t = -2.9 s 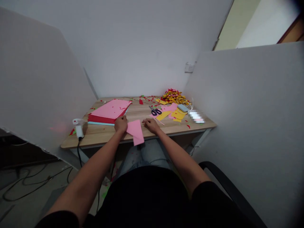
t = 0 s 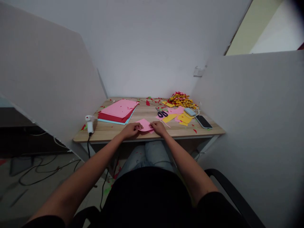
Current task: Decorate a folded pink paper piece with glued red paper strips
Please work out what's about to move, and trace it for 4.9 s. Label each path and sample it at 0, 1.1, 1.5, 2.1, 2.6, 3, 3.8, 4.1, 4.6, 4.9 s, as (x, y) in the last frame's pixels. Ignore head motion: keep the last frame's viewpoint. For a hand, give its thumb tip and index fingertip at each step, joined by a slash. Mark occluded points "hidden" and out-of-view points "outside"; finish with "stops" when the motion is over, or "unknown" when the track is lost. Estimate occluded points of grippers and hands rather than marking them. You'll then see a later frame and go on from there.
left hand: (137, 130)/(141, 129) (153, 134)/(153, 126) (153, 128)/(151, 123) (154, 129)/(152, 122) (152, 128)/(152, 122) (149, 131)/(151, 127) (151, 126)/(153, 123) (151, 125)/(152, 121) stops
right hand: (148, 126)/(149, 124) (155, 131)/(154, 129) (155, 121)/(151, 120) (156, 127)/(152, 126) (158, 132)/(155, 131) (154, 124)/(154, 126) (155, 118)/(153, 116) (155, 121)/(151, 119) (156, 122)/(153, 120) (155, 120)/(151, 118)

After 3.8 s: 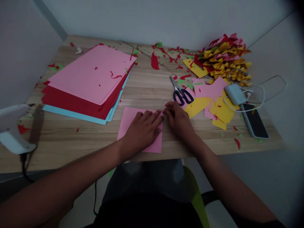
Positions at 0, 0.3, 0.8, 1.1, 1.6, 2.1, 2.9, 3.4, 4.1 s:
pink square paper sheet: (141, 130) (141, 130) (141, 130) (146, 140) stops
left hand: (160, 129)/(163, 118) (158, 127)/(160, 115) (158, 126)/(162, 115) (157, 125)/(159, 116) (156, 126)/(159, 118) (156, 127)/(159, 120) stops
right hand: (169, 111)/(165, 106) (168, 117)/(161, 113) (171, 125)/(164, 120) (168, 117)/(161, 112) (166, 118)/(158, 113) (166, 121)/(157, 114) (179, 148)/(169, 141) (173, 130)/(165, 123) (174, 136)/(164, 131)

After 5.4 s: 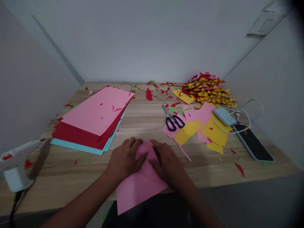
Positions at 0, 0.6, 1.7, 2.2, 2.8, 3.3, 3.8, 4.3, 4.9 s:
pink square paper sheet: (139, 177) (131, 191) (139, 159) (139, 159) (137, 159) (135, 158) (134, 158) (131, 158) (131, 156)
pink rectangular paper offcut: hidden hidden hidden hidden hidden hidden hidden (159, 165) (161, 159)
left hand: (143, 151)/(141, 145) (146, 154)/(143, 148) (145, 141)/(150, 137) (146, 144)/(150, 137) (145, 151)/(151, 136) (149, 152)/(151, 136) (149, 152)/(152, 137) (148, 151)/(152, 137) (148, 150)/(152, 137)
right hand: (152, 159)/(149, 142) (154, 158)/(139, 152) (160, 137)/(161, 139) (161, 137)/(162, 142) (161, 137)/(164, 144) (163, 138)/(163, 144) (162, 138)/(163, 144) (164, 142)/(166, 150) (165, 160)/(168, 172)

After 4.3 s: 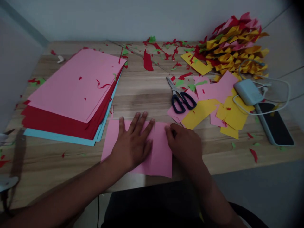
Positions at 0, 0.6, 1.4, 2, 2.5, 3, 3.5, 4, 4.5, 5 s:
pink square paper sheet: (129, 147) (129, 145) (139, 157) (145, 149) (160, 136) (153, 136) (161, 127) (142, 140) (143, 142) (131, 152)
pink rectangular paper offcut: (162, 149) (164, 144) (207, 119) (206, 122) stops
left hand: (149, 138)/(154, 121) (149, 137)/(153, 121) (134, 179)/(138, 156) (134, 165)/(131, 148) (125, 164)/(111, 132) (123, 160)/(123, 127) (140, 157)/(127, 127) (138, 143)/(138, 130) (135, 141)/(136, 129) (120, 139)/(125, 125)
right hand: (168, 127)/(170, 135) (170, 149)/(172, 159) (215, 137)/(218, 129) (180, 157)/(166, 132) (186, 144)/(193, 120) (170, 137)/(169, 122) (173, 123)/(175, 112) (161, 147)/(160, 137) (158, 152)/(161, 140) (154, 160)/(138, 163)

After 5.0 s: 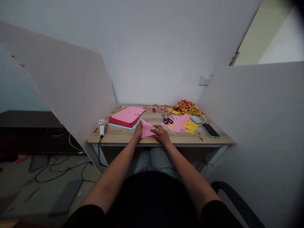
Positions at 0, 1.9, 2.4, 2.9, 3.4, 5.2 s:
pink square paper sheet: (147, 129) (154, 129) (154, 129) (153, 129) (154, 129) (154, 132)
right hand: (155, 134)/(150, 132) (153, 126)/(153, 124) (153, 126)/(153, 125) (153, 126)/(153, 125) (153, 126)/(153, 125) (161, 123)/(162, 122)

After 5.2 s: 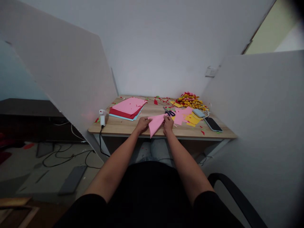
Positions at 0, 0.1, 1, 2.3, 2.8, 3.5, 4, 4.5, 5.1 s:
pink square paper sheet: (155, 124) (156, 124) (153, 119) (145, 112) (148, 116) stops
right hand: (162, 115)/(163, 114) (164, 115)/(164, 114) (152, 120)/(152, 120) (150, 124)/(149, 124) (149, 124)/(149, 124) stops

